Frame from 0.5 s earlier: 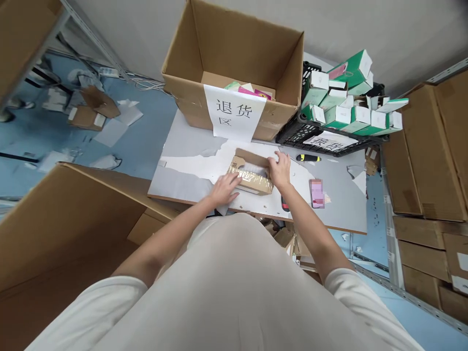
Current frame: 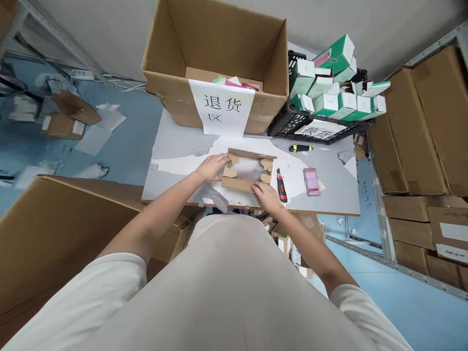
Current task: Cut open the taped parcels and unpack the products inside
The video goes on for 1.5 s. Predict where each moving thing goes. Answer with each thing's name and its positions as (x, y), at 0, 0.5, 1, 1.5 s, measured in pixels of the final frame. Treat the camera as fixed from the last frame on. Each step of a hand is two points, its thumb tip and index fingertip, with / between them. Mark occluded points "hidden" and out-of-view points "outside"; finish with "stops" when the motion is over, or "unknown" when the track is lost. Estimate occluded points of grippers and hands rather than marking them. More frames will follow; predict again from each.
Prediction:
left hand: (223, 179)/(231, 159) (246, 175)/(247, 175) (238, 185)/(230, 157) (236, 186)/(228, 158)
right hand: (256, 192)/(251, 187) (257, 177)/(255, 172) (271, 179)/(271, 166) (268, 173)/(263, 169)

